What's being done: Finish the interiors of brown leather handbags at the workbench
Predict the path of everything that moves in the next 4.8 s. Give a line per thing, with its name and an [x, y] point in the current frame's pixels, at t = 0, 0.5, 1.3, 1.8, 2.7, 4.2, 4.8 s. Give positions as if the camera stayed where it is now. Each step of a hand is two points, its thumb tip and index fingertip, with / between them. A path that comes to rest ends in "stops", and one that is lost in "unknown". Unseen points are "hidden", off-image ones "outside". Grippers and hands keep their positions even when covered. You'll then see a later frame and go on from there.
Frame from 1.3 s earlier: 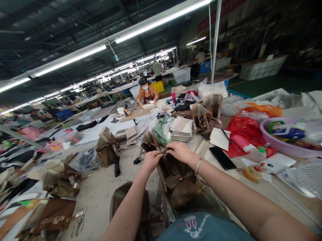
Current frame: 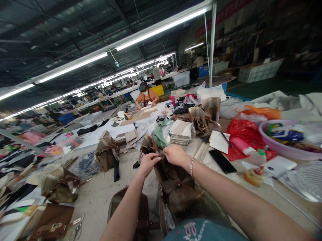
left hand: [160, 159]/[161, 157] [163, 155]/[165, 155] [165, 156]/[168, 152] [164, 160]/[167, 159] [164, 163]/[166, 160] [163, 170]/[165, 165] [164, 170]/[165, 169]
right hand: [165, 153]/[166, 156] [164, 151]/[165, 150] [168, 155]/[171, 157] [174, 161]/[177, 162] [174, 160]/[179, 157] [167, 165]/[170, 165] [167, 165]/[170, 166]

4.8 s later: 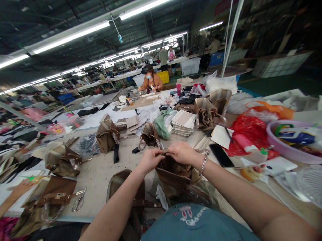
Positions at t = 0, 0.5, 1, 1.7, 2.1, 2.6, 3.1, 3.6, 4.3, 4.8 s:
left hand: [164, 158]/[165, 158] [160, 160]/[162, 156] [163, 152]/[164, 152] [162, 152]/[163, 154] [163, 151]/[165, 153] [162, 149]/[163, 151] [164, 151]/[165, 152] [165, 151]/[166, 151] [159, 159]/[161, 157] [163, 157]/[167, 155]
right hand: [168, 154]/[170, 155] [169, 154]/[170, 154] [177, 153]/[176, 144] [190, 151]/[191, 153] [190, 154]/[186, 143] [184, 158]/[185, 160] [181, 155]/[182, 155] [175, 155]/[173, 148] [168, 156]/[166, 158] [169, 157]/[169, 159]

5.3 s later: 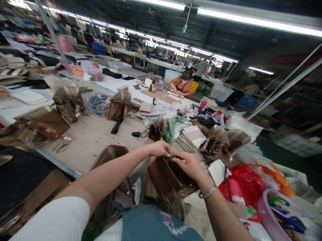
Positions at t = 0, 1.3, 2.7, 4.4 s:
left hand: [170, 157]/[172, 155] [166, 154]/[169, 156] [170, 154]/[170, 156] [159, 163]/[166, 147]
right hand: [175, 160]/[172, 157] [174, 161]/[179, 167] [187, 169]/[182, 162] [181, 154]/[181, 156]

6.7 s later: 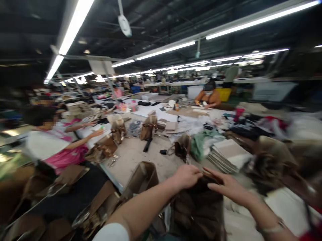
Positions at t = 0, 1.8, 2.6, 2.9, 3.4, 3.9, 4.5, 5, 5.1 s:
brown leather handbag: [197, 206] [200, 188] [197, 200] [196, 200] [197, 199] [199, 198] stops
left hand: [205, 177]/[205, 180] [182, 161]/[184, 164] [175, 184]/[179, 169] [182, 181]/[183, 171] [178, 182]/[179, 175] [178, 182]/[180, 178] [178, 182]/[182, 178] [181, 182]/[184, 179] [181, 181]/[184, 179]
right hand: [209, 186]/[205, 170] [220, 189]/[212, 185] [219, 228]/[218, 230] [223, 201]/[219, 195] [192, 177]/[186, 173] [195, 176]/[188, 177] [195, 178]/[186, 177] [197, 179]/[188, 178] [196, 180]/[188, 178]

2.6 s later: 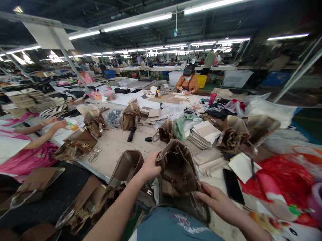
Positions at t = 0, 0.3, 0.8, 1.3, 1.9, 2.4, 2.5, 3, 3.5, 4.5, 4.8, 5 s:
left hand: [160, 166]/[162, 152] [166, 163]/[166, 153] [162, 164]/[163, 158] [162, 164]/[164, 160] [162, 164]/[165, 160] [165, 163]/[167, 160] [165, 163]/[168, 161] [164, 161]/[164, 156] [165, 160]/[165, 155] [165, 155]/[165, 154] stops
right hand: [197, 192]/[196, 193] [200, 171]/[197, 167] [174, 157]/[169, 155] [177, 156]/[170, 158] [177, 158]/[169, 158] [178, 158]/[171, 159] [178, 159]/[171, 158] [173, 159]/[171, 160] [171, 155]/[172, 155] [171, 152]/[175, 151] [176, 148]/[178, 147] [175, 148]/[175, 144]

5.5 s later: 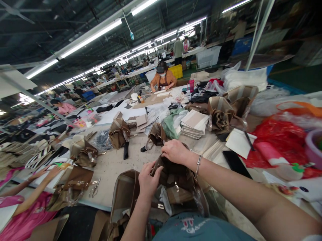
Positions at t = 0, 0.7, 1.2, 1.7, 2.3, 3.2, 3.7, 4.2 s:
brown leather handbag: [177, 181] [177, 180] [176, 177] [176, 177] [174, 173] [172, 172] [173, 170] [175, 180]
left hand: [159, 167]/[156, 161] [161, 157]/[161, 161] [158, 157]/[159, 161] [162, 160]/[160, 157] [162, 150]/[162, 152] [162, 147]/[160, 150] [152, 148]/[151, 152] unknown
right hand: [162, 155]/[165, 154] [165, 156]/[163, 149] [167, 149]/[165, 145] [166, 148]/[168, 147] [171, 151]/[169, 136] [190, 177]/[189, 153] [189, 152]/[187, 151] [179, 152]/[181, 154]

